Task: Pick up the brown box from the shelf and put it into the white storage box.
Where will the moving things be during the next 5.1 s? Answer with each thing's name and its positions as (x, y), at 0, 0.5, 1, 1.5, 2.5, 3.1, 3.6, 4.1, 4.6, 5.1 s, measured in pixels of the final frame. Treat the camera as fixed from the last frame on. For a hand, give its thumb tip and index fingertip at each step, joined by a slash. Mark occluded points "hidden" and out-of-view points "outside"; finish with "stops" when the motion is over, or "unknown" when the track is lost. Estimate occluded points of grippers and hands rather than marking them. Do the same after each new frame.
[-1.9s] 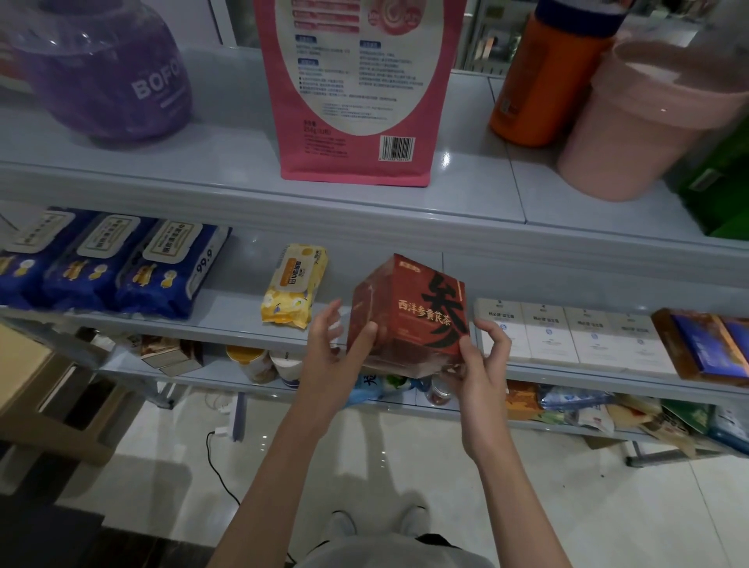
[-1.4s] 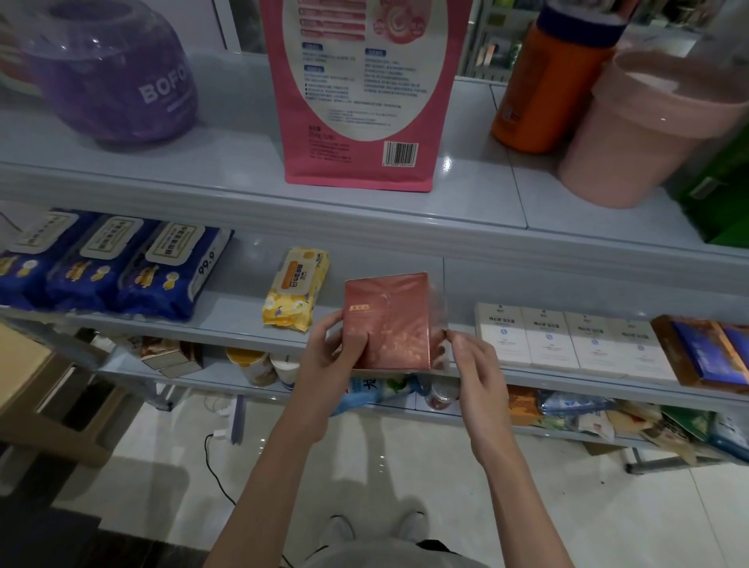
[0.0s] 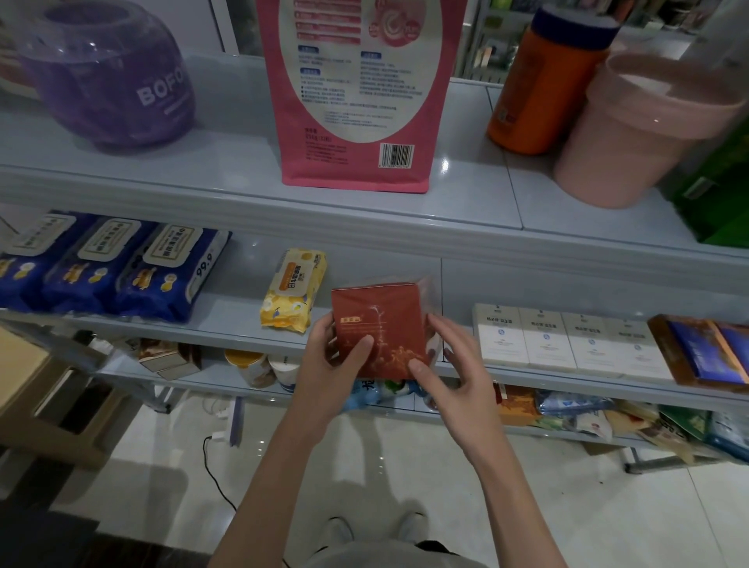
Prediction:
reddish-brown tea box: (382, 330) (391, 320) (412, 340) (391, 329) (399, 328) (412, 328) (387, 329) (377, 317) (410, 326) (408, 325)
left hand: (373, 336)/(351, 307) (364, 324)/(346, 322) (379, 334)/(367, 302) (361, 325)/(351, 315) (355, 326)/(360, 322) (375, 342)/(362, 320) (365, 342)/(349, 325) (356, 332)/(340, 319) (377, 335)/(362, 299) (381, 341)/(360, 315)
right hand: (411, 363)/(428, 315) (415, 352)/(434, 314) (459, 341)/(445, 321) (436, 346)/(434, 317) (452, 336)/(441, 317) (449, 348)/(448, 325) (422, 348)/(434, 316) (403, 369)/(430, 312) (443, 344)/(452, 310) (449, 347)/(448, 328)

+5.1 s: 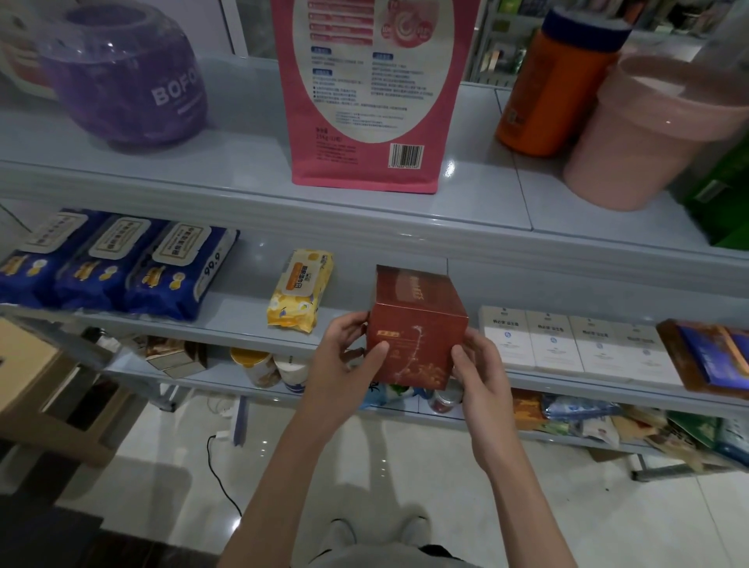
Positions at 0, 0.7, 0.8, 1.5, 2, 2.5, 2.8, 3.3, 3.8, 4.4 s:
reddish-brown tea box: (415, 326) (395, 324) (406, 334) (410, 334) (392, 322) (411, 334) (409, 327) (413, 333) (412, 332) (443, 345)
left hand: (389, 340)/(367, 315) (355, 326)/(352, 326) (363, 332)/(363, 327) (381, 343)/(367, 314) (365, 337)/(354, 322) (374, 337)/(367, 306) (380, 330)/(365, 317) (364, 325)/(379, 326) (383, 348)/(376, 313) (419, 358)/(408, 336)
right hand: (456, 348)/(455, 329) (424, 359)/(437, 322) (441, 349)/(447, 318) (454, 348)/(452, 326) (418, 369)/(436, 323) (455, 346)/(453, 318) (453, 346)/(465, 325) (448, 351)/(457, 331) (439, 352)/(442, 336) (463, 366)/(482, 346)

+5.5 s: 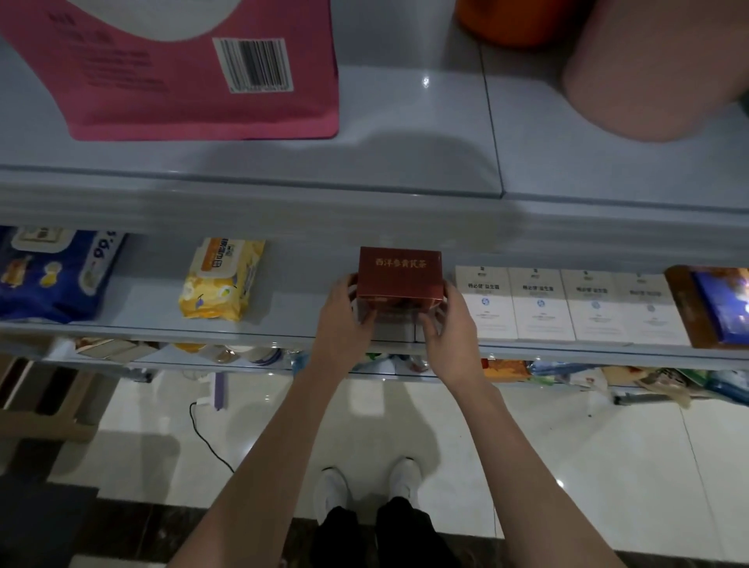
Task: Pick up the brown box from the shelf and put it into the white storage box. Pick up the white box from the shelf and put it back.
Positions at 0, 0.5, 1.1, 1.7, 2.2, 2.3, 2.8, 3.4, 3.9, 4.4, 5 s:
white probiotic box: (487, 302) (487, 302) (487, 302) (487, 302) (487, 302) (487, 302) (487, 302) (482, 301) (490, 331) (525, 346) (611, 403)
left hand: (379, 308)/(362, 275) (357, 320)/(342, 294) (220, 410)/(220, 381) (318, 404)/(314, 379) (546, 440)/(549, 417) (543, 447)/(554, 432) (482, 382)/(481, 369) (467, 328)/(459, 326) (467, 356)/(459, 350) (496, 390)/(498, 361) (567, 445)/(585, 416)
right hand: (424, 316)/(431, 279) (430, 322)/(447, 298) (373, 406)/(372, 385) (478, 414)/(477, 392) (672, 440)/(680, 426) (669, 448)/(671, 429) (560, 391)/(557, 376) (498, 361)/(500, 336) (514, 369)/(517, 353) (564, 380)/(560, 357) (657, 439)/(666, 413)

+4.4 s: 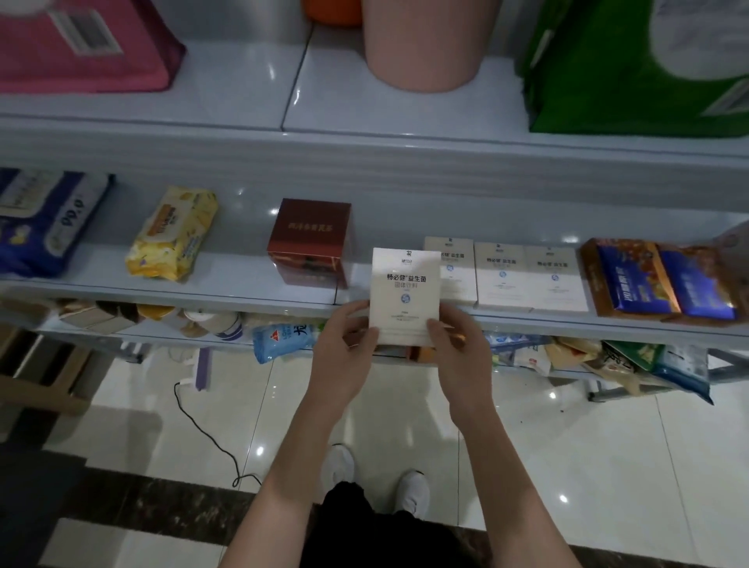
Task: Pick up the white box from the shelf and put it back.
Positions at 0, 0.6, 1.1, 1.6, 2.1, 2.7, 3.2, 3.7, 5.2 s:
white probiotic box: (405, 295) (438, 326) (427, 328) (410, 328) (439, 317) (439, 319) (438, 321) (428, 341) (439, 332)
left hand: (372, 331)/(371, 304) (395, 360)/(393, 327) (396, 360)/(386, 329) (385, 361)/(371, 324) (381, 348)/(391, 314) (380, 347)/(394, 316) (394, 359)/(393, 323) (414, 372)/(410, 326) (423, 349)/(427, 306)
right hand: (436, 325)/(437, 307) (477, 359)/(477, 333) (477, 367)/(475, 332) (457, 377)/(463, 336) (499, 354)/(492, 331) (500, 354)/(496, 330) (478, 364)/(481, 333) (457, 367)/(446, 340) (466, 359)/(451, 322)

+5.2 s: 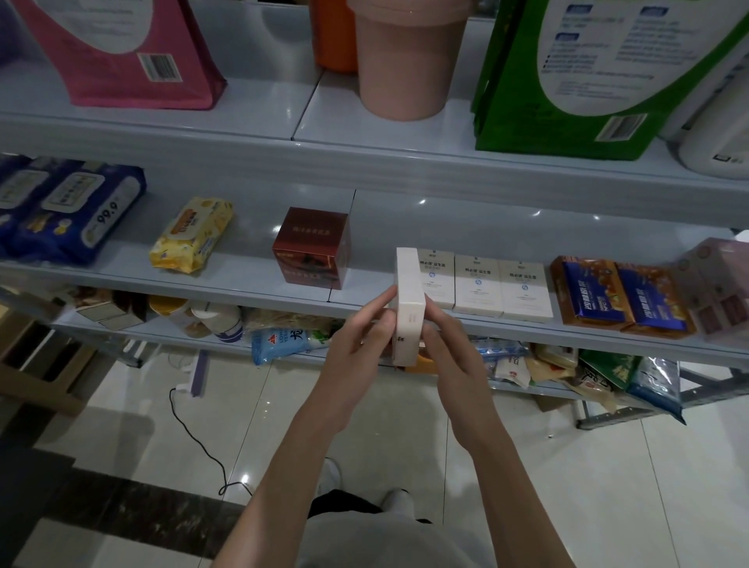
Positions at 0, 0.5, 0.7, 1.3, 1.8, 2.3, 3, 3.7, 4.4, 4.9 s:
white probiotic box: (408, 307) (402, 310) (408, 306) (399, 309) (414, 310) (384, 308) (403, 298) (399, 304) (399, 308) (401, 314)
left hand: (391, 313)/(398, 282) (380, 313)/(396, 289) (392, 324)/(401, 293) (368, 325)/(364, 305) (378, 331)/(370, 306) (367, 326)/(351, 301) (356, 321)/(365, 294) (354, 323)/(366, 299) (378, 331)/(378, 299) (390, 351)/(383, 307)
right hand: (427, 327)/(418, 297) (416, 333)/(415, 299) (434, 318)/(417, 316) (441, 336)/(436, 309) (443, 339)/(447, 308) (421, 343)/(429, 310) (453, 325)/(448, 305) (451, 326)/(441, 310) (429, 335)/(419, 313) (415, 345)/(414, 311)

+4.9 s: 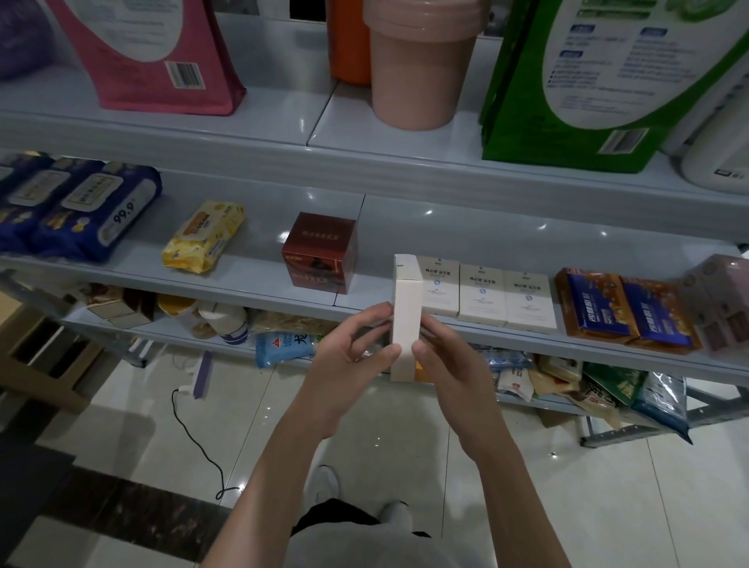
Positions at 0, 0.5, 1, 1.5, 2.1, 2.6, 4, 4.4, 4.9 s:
white probiotic box: (406, 316) (397, 315) (414, 309) (410, 311) (415, 315) (414, 321) (400, 307) (394, 295) (406, 307)
left hand: (394, 352)/(389, 309) (385, 339)/(382, 313) (392, 326)/(398, 302) (383, 311)/(401, 309) (395, 344)/(401, 312) (392, 334)/(397, 304) (383, 331)/(390, 299) (376, 308)/(382, 310) (389, 317)/(396, 288)
right hand: (419, 347)/(418, 313) (411, 353)/(413, 322) (433, 336)/(427, 305) (421, 342)/(423, 308) (427, 337)/(426, 305) (436, 337)/(428, 308) (421, 335)/(419, 299) (412, 346)/(411, 314) (424, 330)/(420, 296)

